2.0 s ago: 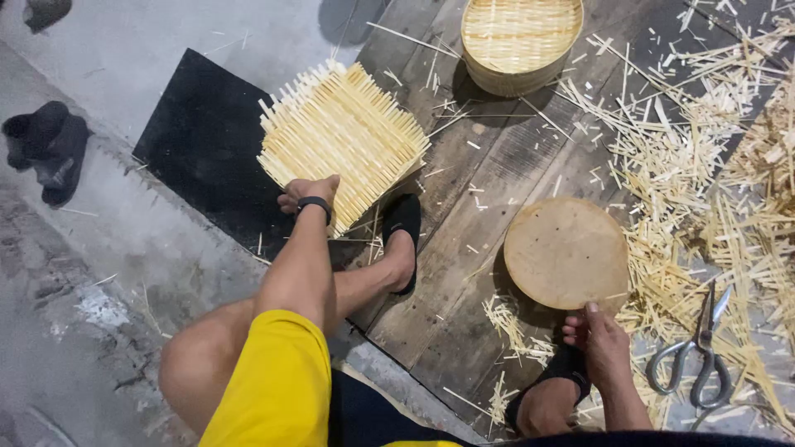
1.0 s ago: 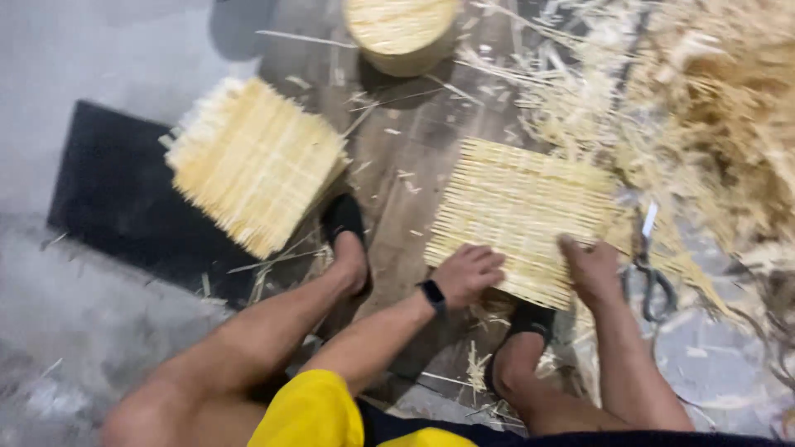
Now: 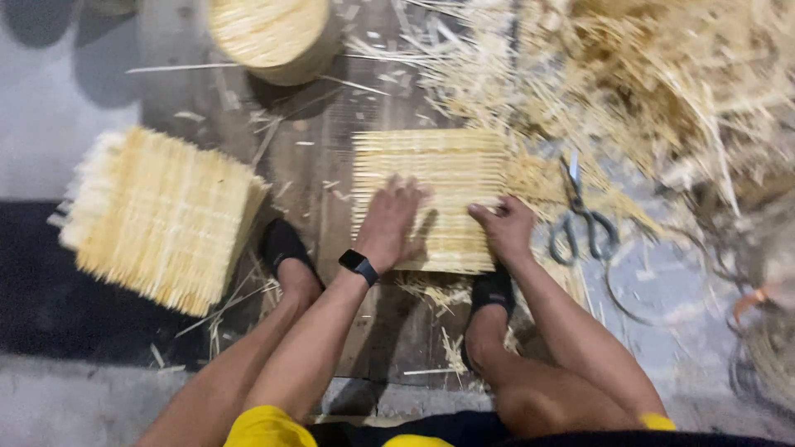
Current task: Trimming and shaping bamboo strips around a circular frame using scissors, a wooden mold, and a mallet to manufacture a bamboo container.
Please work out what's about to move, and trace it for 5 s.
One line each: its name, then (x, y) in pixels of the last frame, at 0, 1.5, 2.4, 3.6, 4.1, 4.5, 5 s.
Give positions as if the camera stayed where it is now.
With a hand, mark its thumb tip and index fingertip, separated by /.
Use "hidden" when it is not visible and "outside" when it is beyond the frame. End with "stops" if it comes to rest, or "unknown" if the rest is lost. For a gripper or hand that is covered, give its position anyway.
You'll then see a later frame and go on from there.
woven bamboo mat: (430, 200) (437, 201) (437, 201) (437, 201) (437, 201) (437, 201) (451, 181)
thin bamboo hoop strip: (658, 276) (555, 338) (469, 207) (442, 191) (441, 196) (438, 210) (445, 198)
left hand: (411, 221)/(404, 181) (456, 171)/(463, 250) (385, 153)/(389, 178) (388, 194)/(380, 191) (387, 193)/(382, 192) (390, 182)/(380, 170) (429, 145)/(421, 138)
right hand: (472, 208)/(489, 214) (472, 256)/(491, 255) (585, 171)/(540, 186) (498, 187)/(507, 182) (495, 192)/(504, 187) (461, 211)/(480, 180) (409, 253)/(410, 211)

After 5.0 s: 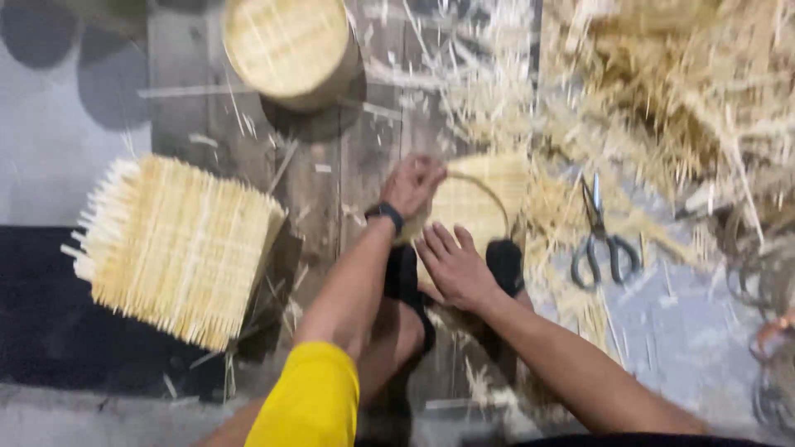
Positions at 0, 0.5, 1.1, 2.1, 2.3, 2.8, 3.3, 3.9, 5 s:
woven bamboo mat: (470, 214) (444, 236) (487, 227) (464, 240) (465, 246) stops
round wooden mold with handle: hidden hidden (477, 219) (456, 240) (457, 245) (457, 247) (457, 244) (450, 245) (454, 250)
metal scissors: (599, 232) (599, 232) (599, 232) (528, 236) (518, 229) (525, 229) (519, 223) (511, 219) (503, 220)
thin bamboo hoop strip: (457, 226) (444, 235) hidden (456, 240) (457, 245) stops
left hand: (443, 170)/(433, 161) (427, 170)/(425, 173) (447, 248)/(459, 239) (469, 265)/(453, 203) (475, 263)/(459, 208) (458, 279)/(472, 213) (470, 263)/(445, 209) (444, 268)/(455, 209) (463, 276)/(451, 215)
right hand: (419, 283)/(422, 239) (464, 172)/(477, 189) (625, 263)/(630, 254) (531, 253)/(553, 233) (534, 245)/(549, 236) (538, 242)/(553, 231) (524, 235)/(548, 224) (520, 236)/(545, 227) (510, 240)/(537, 225)

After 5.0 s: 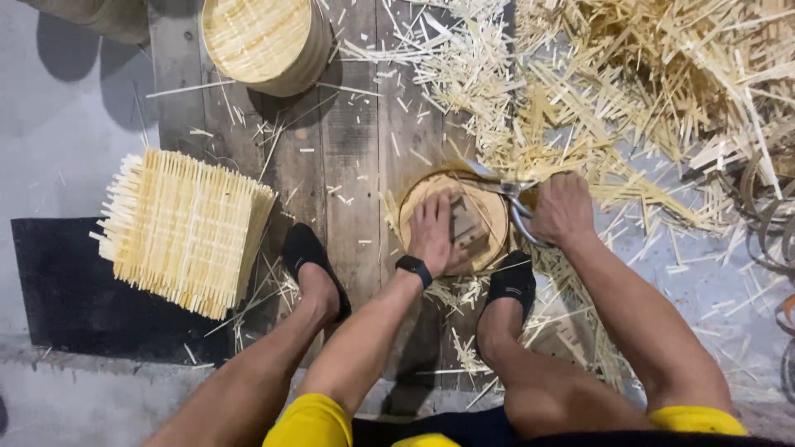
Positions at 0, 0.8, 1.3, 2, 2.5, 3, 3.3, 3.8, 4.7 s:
woven bamboo mat: (450, 222) (449, 216) (450, 221) (454, 227) (451, 222) (469, 234) (473, 235) (470, 236) (470, 244)
round wooden mold with handle: (453, 223) (450, 219) (450, 221) (455, 227) (451, 222) (467, 235) (471, 236) (470, 237) (470, 243)
metal scissors: (509, 190) (506, 187) (509, 187) (511, 192) (574, 173) (628, 168) stops
thin bamboo hoop strip: (453, 222) (450, 217) (450, 219) (454, 227) (451, 222) (469, 234) (473, 235) (470, 236) (470, 244)
left hand: (466, 249)/(446, 188) (462, 251)/(458, 187) (482, 229)/(449, 183) (462, 269)/(484, 220) (455, 264)/(481, 225) (463, 177)/(456, 170) (478, 181)/(469, 177) (423, 224)/(421, 223) (425, 245)/(426, 243)
right hand: (523, 210)/(554, 192) (516, 209)/(551, 189) (532, 203)/(545, 183) (540, 199)/(558, 188) (574, 181)/(587, 180) (516, 221)/(529, 214) (514, 221)/(521, 220) (520, 246)/(520, 246) (494, 269)/(530, 210)

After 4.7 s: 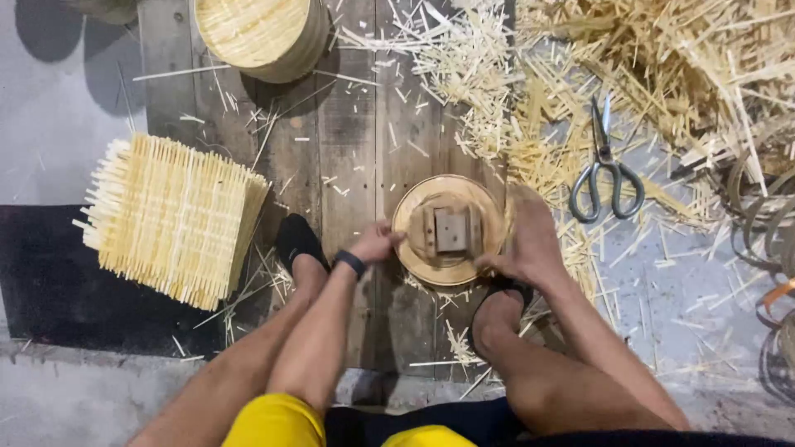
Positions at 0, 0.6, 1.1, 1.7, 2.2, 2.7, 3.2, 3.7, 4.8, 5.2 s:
woven bamboo mat: (448, 230) (431, 225) (436, 230) (422, 221) (310, 56) (242, 17) outside stops
round wooden mold with handle: (448, 230) (430, 225) (435, 230) (587, 221) (587, 224) (583, 229) (566, 211) (421, 204) hidden hidden
thin bamboo hoop strip: (448, 230) (431, 225) (436, 230) (422, 221) (310, 56) (242, 17) outside stops
woven bamboo mat: (174, 221) (174, 221) (174, 221) (174, 221) (174, 221) (174, 221) (174, 221) (174, 221) (424, 205) (426, 193)
left hand: (404, 232)/(404, 231) (371, 217)/(397, 207) (373, 216)/(395, 220) (476, 257)/(456, 222) (305, 133)/(310, 110) (269, 86)/(265, 57) (357, 105)/(343, 94) (346, 186)/(340, 174) (400, 224)/(372, 202) (383, 204)/(374, 200)
right hand: (471, 252)/(507, 196) (426, 265)/(429, 194) (420, 257)/(441, 199) (557, 232)/(634, 209) (556, 236)/(627, 217) (557, 253)/(621, 224) (561, 228)/(601, 203) (472, 200)/(471, 208) (489, 217)/(495, 213) (487, 204)/(503, 210)

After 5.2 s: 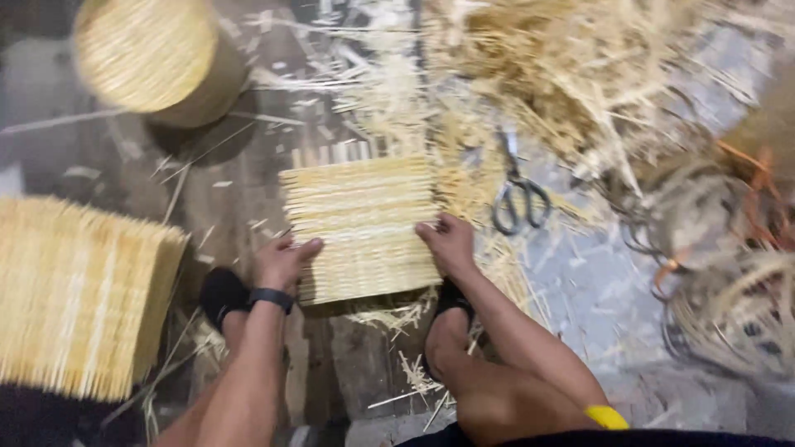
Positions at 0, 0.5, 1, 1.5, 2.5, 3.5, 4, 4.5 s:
woven bamboo mat: (363, 226) (377, 217) (382, 221) stops
thin bamboo hoop strip: hidden hidden (597, 249) (656, 269) (557, 199) (436, 258) (388, 201) (381, 219)
small bunch of bamboo hoops: (681, 223) (681, 223) (583, 251) (632, 272) (635, 257) stops
left hand: (318, 243)/(307, 240) (319, 230)/(280, 223) (235, 264)/(212, 255) (287, 238)/(265, 224) (439, 204)/(461, 206) (342, 206)/(354, 232) (294, 208)/(301, 210) (326, 233)/(319, 229)
right hand: (417, 228)/(432, 232) (614, 205)/(649, 201) (558, 275)/(556, 268) (646, 296)/(632, 283) (631, 248)/(615, 261) (523, 202)/(488, 222) (465, 199)/(463, 180) (433, 203)/(437, 192)

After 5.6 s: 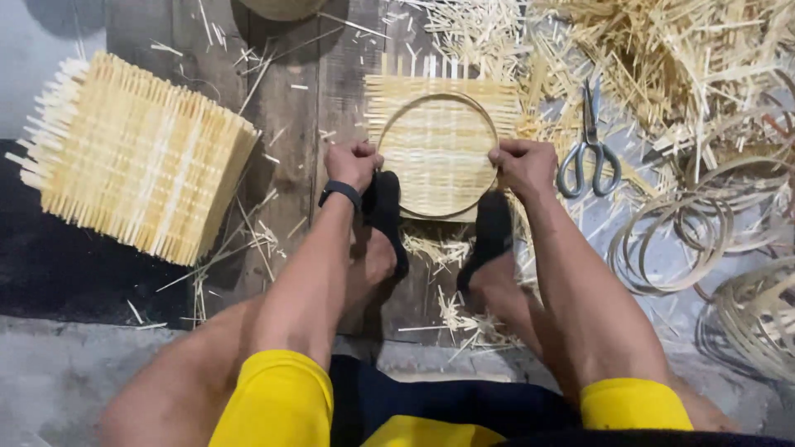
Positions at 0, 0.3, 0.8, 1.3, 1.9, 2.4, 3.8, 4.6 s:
round wooden mold with handle: hidden hidden hidden hidden (435, 147) (426, 129) (452, 163) (452, 174)
metal scissors: (590, 142) (590, 142) (590, 142) (590, 142) (590, 142) (575, 116) (507, 158) (496, 158)
woven bamboo mat: (441, 145) (441, 145) (464, 129) (437, 155) (438, 141) (434, 133) (452, 164) (448, 173)
thin bamboo hoop strip: (436, 155) (436, 165) (451, 137) (437, 156) (437, 142) (428, 130) (451, 163) (448, 173)
left hand: (380, 161)/(374, 157) (381, 167)/(373, 160) (441, 85)/(441, 80) (435, 88)/(427, 98) (438, 118)/(410, 95) (415, 166)/(404, 131) (466, 191)/(435, 131) (442, 209)/(466, 138)
right hand: (493, 154)/(497, 148) (491, 160)/(497, 153) (411, 210)/(411, 160) (462, 94)/(463, 109) (601, 150)/(605, 149) (563, 158)/(589, 142) (511, 177)/(539, 165) (506, 178)/(530, 166)

